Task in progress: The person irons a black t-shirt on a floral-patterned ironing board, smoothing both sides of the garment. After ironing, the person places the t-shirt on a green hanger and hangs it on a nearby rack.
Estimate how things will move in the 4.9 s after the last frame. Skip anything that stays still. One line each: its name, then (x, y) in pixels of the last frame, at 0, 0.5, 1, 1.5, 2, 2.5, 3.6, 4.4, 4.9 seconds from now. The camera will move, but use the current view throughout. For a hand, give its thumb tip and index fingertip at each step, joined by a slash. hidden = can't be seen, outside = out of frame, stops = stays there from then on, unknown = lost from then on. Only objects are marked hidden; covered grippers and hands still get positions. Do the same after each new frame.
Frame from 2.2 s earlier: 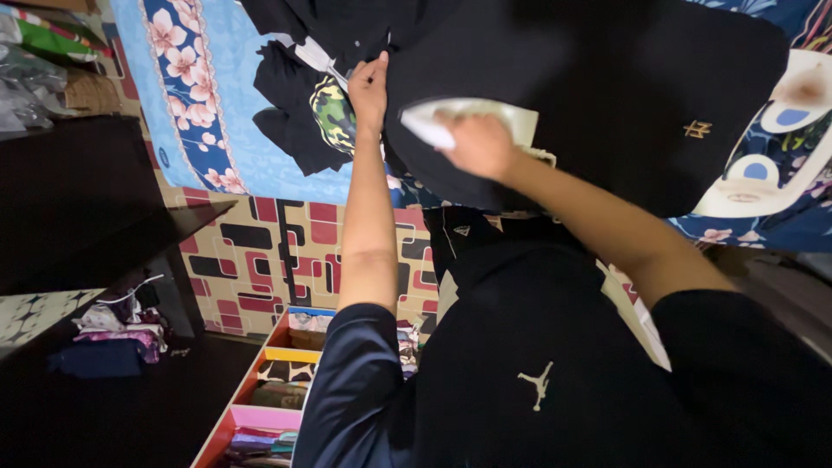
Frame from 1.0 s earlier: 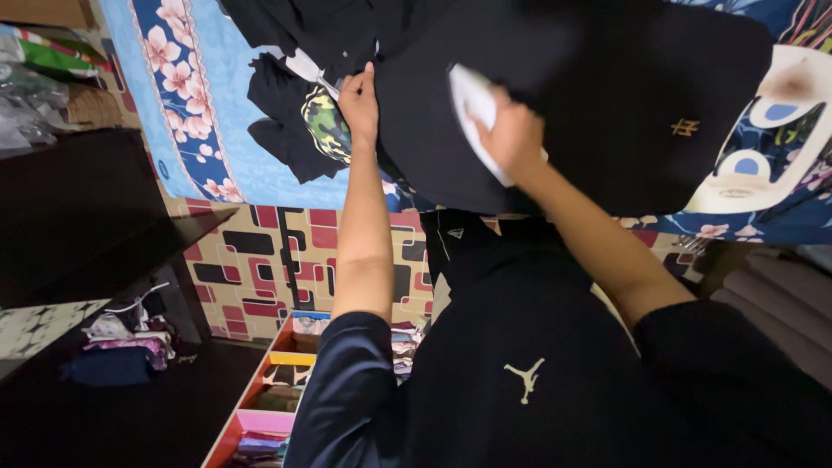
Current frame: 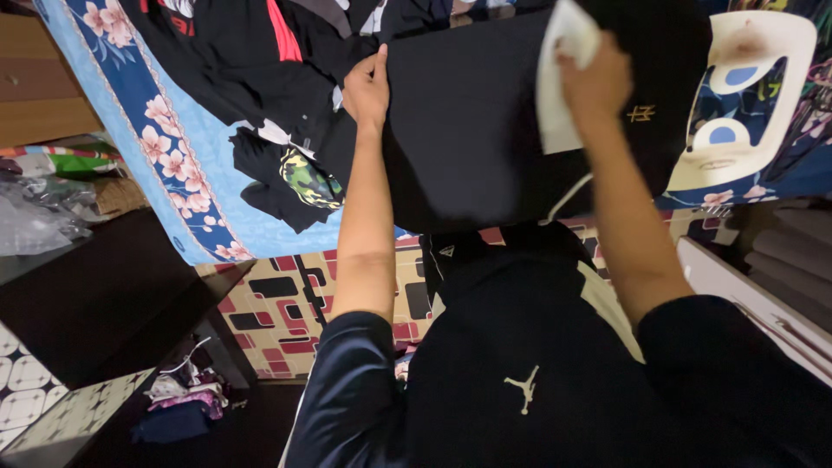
white clothes iron: (569, 78) (529, 109) (566, 79) (477, 125) (438, 114) (435, 130) (741, 81) (714, 124) (744, 136)
left hand: (384, 48)/(383, 54) (385, 52)/(384, 59) (381, 54)/(380, 58) (350, 112)/(345, 114) (344, 107)/(348, 116) (339, 105)/(343, 117) (386, 150)/(369, 134) (522, 218)/(521, 202) (553, 227)/(555, 208)
right hand: (560, 54)/(595, 42) (505, 94)/(530, 65) (549, 53)/(584, 31) (455, 122)/(471, 90) (409, 105)/(426, 74) (402, 144)/(402, 110) (713, 92)/(767, 71) (715, 102)/(752, 92) (735, 126)/(819, 100)

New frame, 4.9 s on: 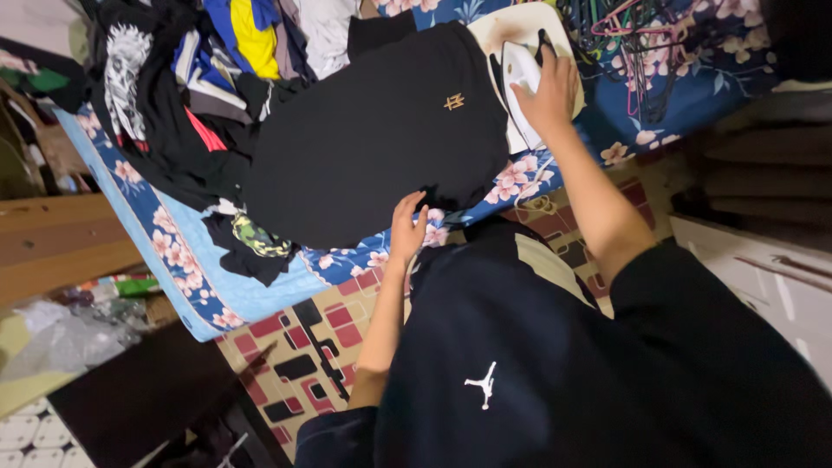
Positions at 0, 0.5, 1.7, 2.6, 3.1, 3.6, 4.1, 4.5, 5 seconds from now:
white clothes iron: (526, 91) (498, 99) stops
green wire hanger: hidden hidden hidden hidden hidden hidden hidden outside (445, 21)
left hand: (425, 207)/(423, 194) (399, 221)/(399, 206) (411, 151)/(416, 144) outside (475, 2)/outside (470, 5)/(474, 0) (461, 6)/(464, 1) (451, 31)/(454, 27) (418, 77)/(418, 71)
right hand: (515, 87)/(545, 46) (487, 171)/(493, 160) (517, 121)/(519, 113) (493, 11)/(498, 10) (476, 15)/(477, 14) (478, 1)/outside outside outside (470, 32)/(467, 31)

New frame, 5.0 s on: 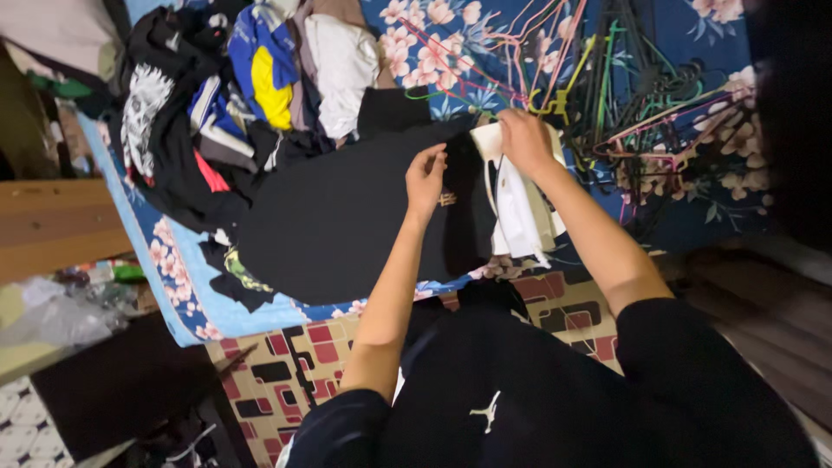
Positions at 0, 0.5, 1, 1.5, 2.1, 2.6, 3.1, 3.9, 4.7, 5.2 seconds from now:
green wire hanger: (478, 107) (466, 137) (442, 140) (415, 121) (418, 159) (450, 240) (476, 282) (559, 317) (608, 300) (610, 298)
left hand: (442, 155)/(444, 146) (422, 182)/(426, 174) (415, 182)/(420, 173) (406, 185)/(411, 177) (402, 201)/(383, 174) (445, 246)/(452, 233) (499, 299)/(513, 289) (503, 300)/(513, 288) (528, 238)/(549, 220) (533, 225)/(544, 216)
right hand: (503, 123)/(500, 119) (495, 147)/(492, 145) (475, 157)/(466, 142) (452, 135)/(445, 123) (463, 202)/(462, 197) (500, 268)/(504, 266) (508, 295)/(513, 290) (591, 301)/(594, 305) (660, 305)/(655, 309) (654, 300)/(649, 307)

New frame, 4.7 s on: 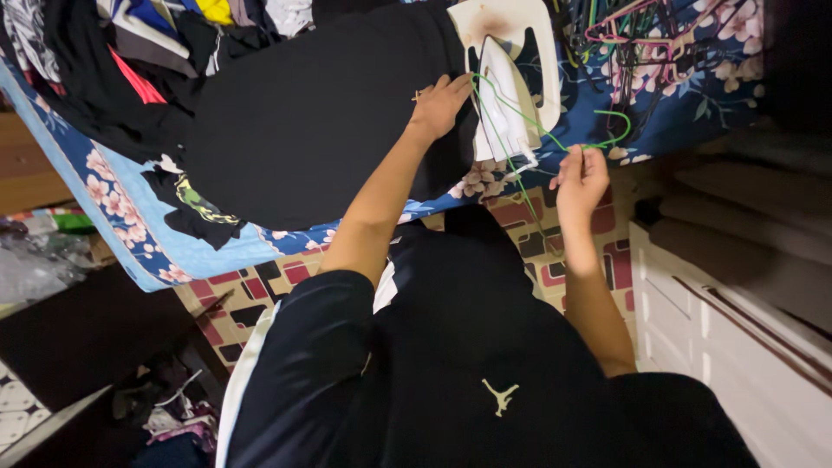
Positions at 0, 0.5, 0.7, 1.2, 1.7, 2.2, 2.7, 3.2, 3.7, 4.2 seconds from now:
green wire hanger: (526, 153) (529, 152) (529, 149) (534, 144) (502, 140) (473, 131) (457, 120) (450, 98) (448, 82) (451, 65)
left hand: (450, 108)/(470, 85) (456, 96)/(467, 86) (461, 96)/(467, 91) (469, 90)/(471, 89) (419, 98)/(426, 89) (399, 108)/(406, 98) (417, 127)/(407, 110) (435, 160)/(434, 149) (439, 170)/(438, 168) (435, 178)/(433, 173)
right hand: (575, 149)/(570, 155) (569, 146)/(565, 154) (571, 144)/(567, 151) (579, 140)/(575, 146) (536, 129)/(534, 135) (497, 107)/(498, 118) (485, 94)/(482, 103) (480, 72)/(478, 83) (472, 46)/(470, 58) (461, 44)/(459, 55)

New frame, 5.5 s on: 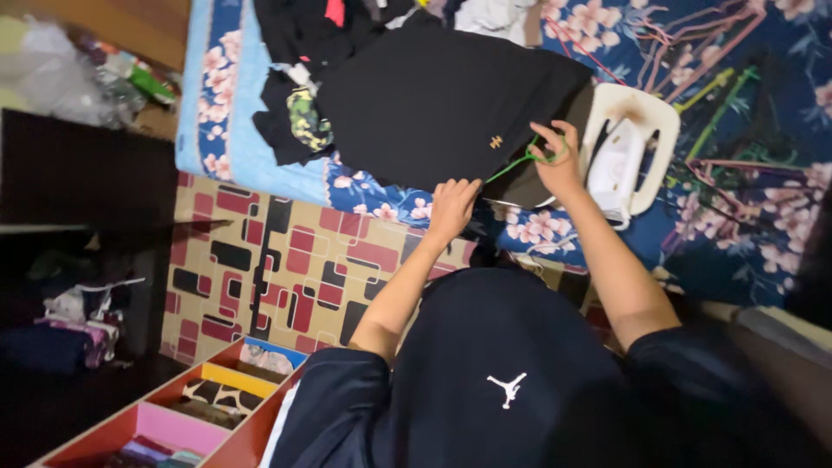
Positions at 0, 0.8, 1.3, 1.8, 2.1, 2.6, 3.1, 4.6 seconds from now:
black t-shirt with gold logo: (449, 110) (300, 85) (281, 105) (263, 222) (265, 241) (276, 241) (290, 237) (290, 245)
green wire hanger: (517, 164) (331, 139) (263, 155) (239, 206) (238, 223) (258, 227) (262, 233) (268, 245)
left hand: (473, 197)/(479, 181) (286, 191)/(281, 173) (254, 231)/(240, 217) (240, 261)/(227, 254) (242, 266)/(232, 261) (250, 269)/(233, 264) (253, 261)/(251, 261) (306, 237)/(273, 239)
right hand: (531, 149)/(537, 125) (344, 120)/(341, 112) (271, 140)/(266, 133) (255, 176)/(251, 174) (246, 200)/(240, 199) (250, 221)/(258, 222) (299, 186)/(283, 183) (270, 240)/(270, 243)

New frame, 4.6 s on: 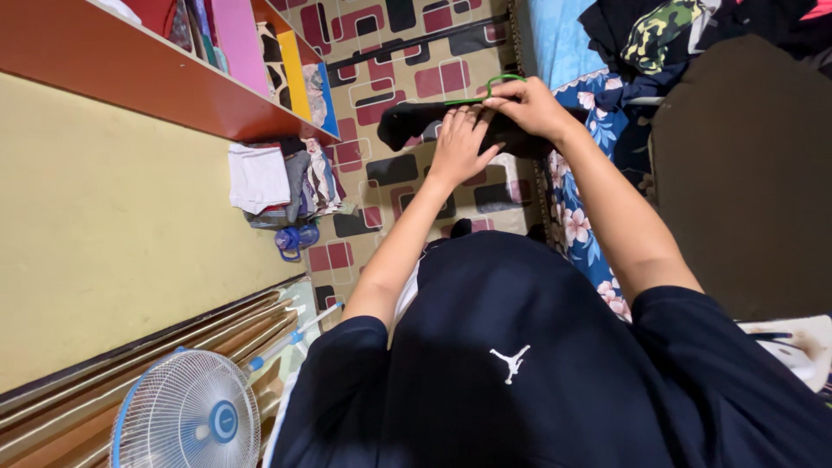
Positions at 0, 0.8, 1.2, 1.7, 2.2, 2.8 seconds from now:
black t-shirt with gold logo: (487, 130) (496, 122) (503, 118) (497, 117) (479, 108) (470, 137)
green wire hanger: (481, 99) (496, 90) (517, 84) (493, 72) (469, 67) (463, 86)
left hand: (502, 147)/(491, 107) (450, 127)/(415, 101) (401, 134)/(401, 125) (440, 113)/(428, 88) (415, 98)/(411, 93) (409, 120)/(405, 114)
right hand: (489, 103)/(484, 98) (504, 87)/(500, 85) (532, 73)/(529, 70) (506, 68)/(508, 65) (492, 64)/(496, 53) (517, 82)/(520, 69)

